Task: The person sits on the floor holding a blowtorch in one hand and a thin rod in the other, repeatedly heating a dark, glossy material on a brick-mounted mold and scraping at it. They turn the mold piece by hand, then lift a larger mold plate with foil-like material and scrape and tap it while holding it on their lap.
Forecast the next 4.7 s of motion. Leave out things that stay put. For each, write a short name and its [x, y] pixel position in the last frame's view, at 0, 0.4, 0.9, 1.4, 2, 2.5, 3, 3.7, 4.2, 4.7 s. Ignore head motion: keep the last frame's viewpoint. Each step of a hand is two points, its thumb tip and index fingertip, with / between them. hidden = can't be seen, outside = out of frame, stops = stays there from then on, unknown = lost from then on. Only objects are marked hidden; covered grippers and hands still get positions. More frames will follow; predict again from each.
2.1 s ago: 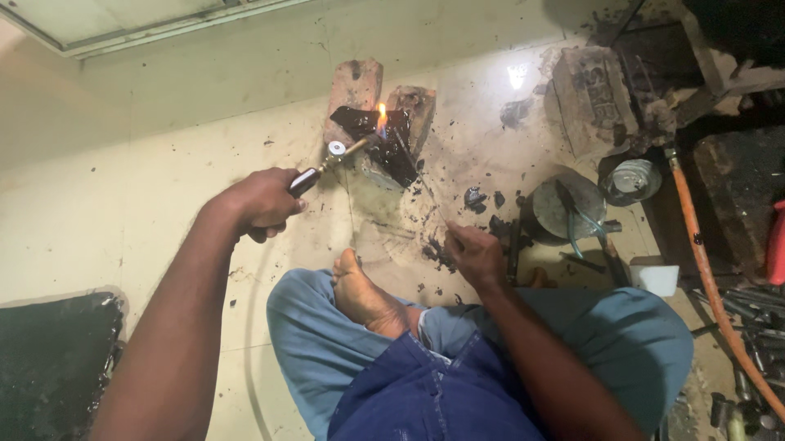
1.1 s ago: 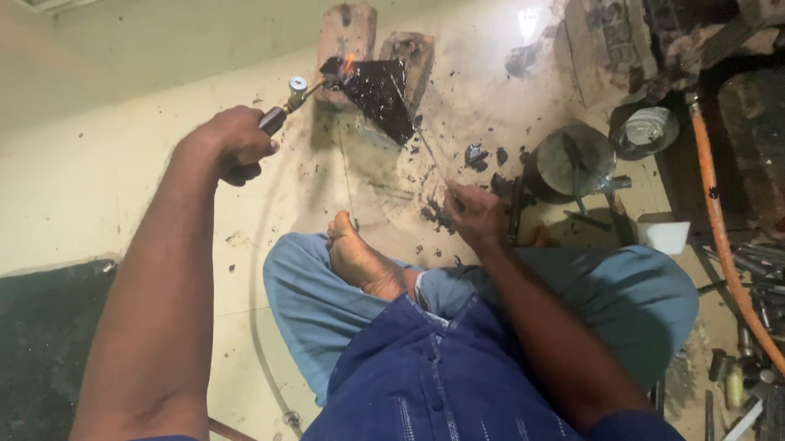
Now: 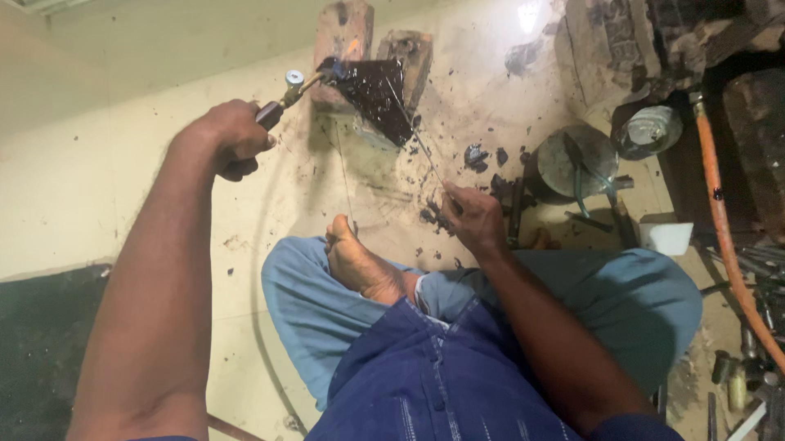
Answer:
gas blowtorch with dark handle: [285, 102] [284, 97] [326, 122] [325, 121] [330, 173] [315, 139] [293, 112] [312, 132] [316, 145] [300, 138]
left hand: [273, 138]/[261, 138] [273, 133]/[262, 133] [305, 160]/[299, 158] [305, 160]/[298, 159] [307, 214]/[302, 200] [299, 179]/[293, 173] [280, 149]/[274, 148] [290, 169]/[283, 169] [294, 188]/[288, 181] [282, 178]/[273, 176]
right hand: [444, 199]/[445, 181] [445, 196]/[447, 182] [446, 193]/[449, 176] [449, 192]/[451, 173] [454, 211]/[455, 195] stops

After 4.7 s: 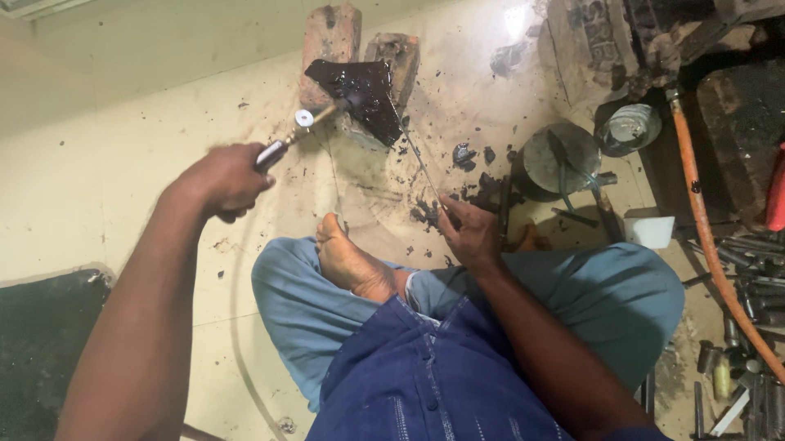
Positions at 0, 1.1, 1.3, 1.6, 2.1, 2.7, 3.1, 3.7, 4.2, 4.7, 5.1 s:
gas blowtorch with dark handle: [290, 140] [269, 114] [260, 104] [272, 108] [298, 143] [317, 166] [297, 158] [311, 171] [288, 153] [266, 115] [281, 123]
left hand: [272, 179]/[263, 178] [257, 152]/[247, 153] [251, 141]/[242, 140] [260, 145]/[250, 147] [277, 179]/[266, 180] [292, 206]/[294, 186] [278, 200]/[278, 178] [288, 212]/[293, 183] [270, 194]/[267, 176] [255, 152]/[247, 152] [267, 160]/[260, 157]

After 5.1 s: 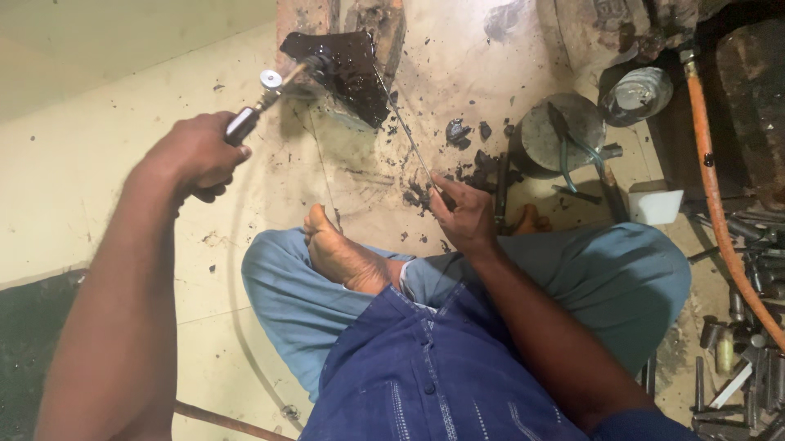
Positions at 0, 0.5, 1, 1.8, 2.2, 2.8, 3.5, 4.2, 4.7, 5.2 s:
gas blowtorch with dark handle: [260, 107] [257, 102] [285, 99] [302, 166] [275, 119] [280, 145] [258, 105] [306, 163] [346, 153] [367, 154]
thin metal rod: [406, 131] [406, 129] [407, 132] [421, 131] [426, 125] [452, 133] [456, 148] [446, 146] [442, 158] [442, 158]
left hand: [249, 149]/[241, 144] [245, 145]/[238, 142] [268, 143]/[264, 134] [281, 208]/[278, 173] [267, 162]/[263, 148] [272, 188]/[270, 164] [257, 149]/[261, 136] [296, 202]/[290, 162] [326, 204]/[320, 155] [350, 205]/[345, 155]
right hand: [432, 193]/[433, 175] [433, 191]/[434, 173] [432, 193]/[433, 175] [440, 185]/[445, 170] [445, 187]/[452, 171] [460, 181]/[465, 168] [465, 190]/[467, 162] [441, 195]/[440, 169] [383, 177]/[336, 133] [383, 163]/[410, 126]

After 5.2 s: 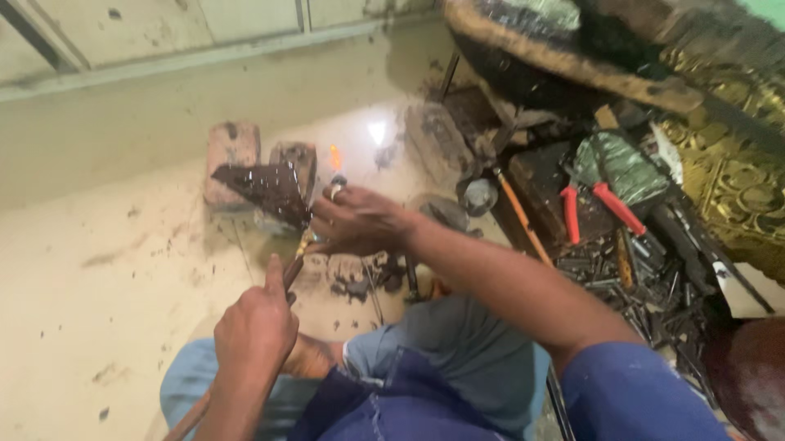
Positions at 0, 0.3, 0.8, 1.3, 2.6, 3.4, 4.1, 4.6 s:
gas blowtorch with dark handle: [302, 249] [293, 249] [318, 264] [333, 279] [113, 223] [127, 209] stops
pile of black pitch chips: [369, 279] [369, 279] [369, 279] [369, 279] [369, 279] [369, 279] [370, 256] [357, 259]
left hand: [281, 303]/[273, 259] [276, 304]/[263, 260] [286, 318]/[281, 271] [290, 340]/[288, 293] [135, 271]/[119, 265] [166, 357]/[96, 351] [180, 377]/[163, 364] [191, 375]/[182, 364]
right hand: [315, 256]/[334, 225] [300, 249]/[303, 247] [318, 267]/[339, 247] [317, 278]/[340, 278] [405, 352]/[412, 352] [389, 347]/[393, 341] [394, 257]/[403, 247] [363, 340]/[343, 328]

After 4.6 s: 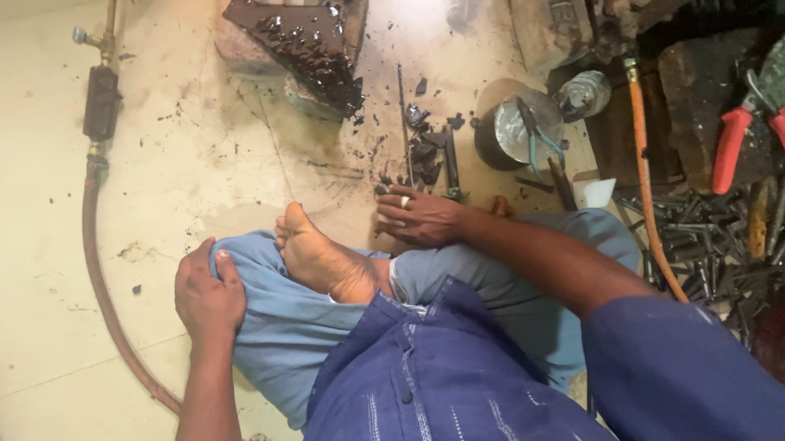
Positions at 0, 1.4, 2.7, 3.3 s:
round metal block: [520, 130] [520, 130] [510, 132] [482, 85]
teal-handled pliers: [535, 132] [535, 132] [519, 131] [486, 81]
pile of black pitch chips: [417, 165] [442, 103] stops
left hand: [220, 255]/[209, 242] [232, 265]/[222, 255] [203, 260]/[192, 253] [172, 267]/[164, 261]
right hand: [397, 241]/[377, 226] [371, 210]/[350, 182] [553, 137]/[529, 145] [509, 96]/[487, 98]

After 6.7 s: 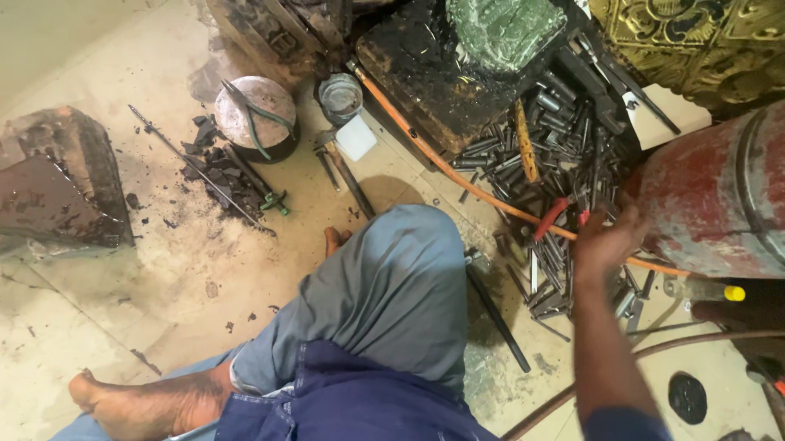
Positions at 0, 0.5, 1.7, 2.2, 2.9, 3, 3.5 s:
dark mold plate with green foil: [472, 61] [472, 61] [424, 186] [408, 174] [358, 211] [309, 241] outside
left hand: [116, 415]/[89, 409] [115, 410]/[82, 403] [316, 189]/[336, 193] [323, 200]/[307, 214] [241, 217]/[218, 243] [169, 263]/[155, 265] outside
right hand: [600, 207]/[619, 199] [495, 171]/[478, 174] [437, 272]/[425, 259] [562, 95]/[575, 84] [476, 113]/[482, 115] [435, 138]/[439, 142] [326, 305]/[323, 279]

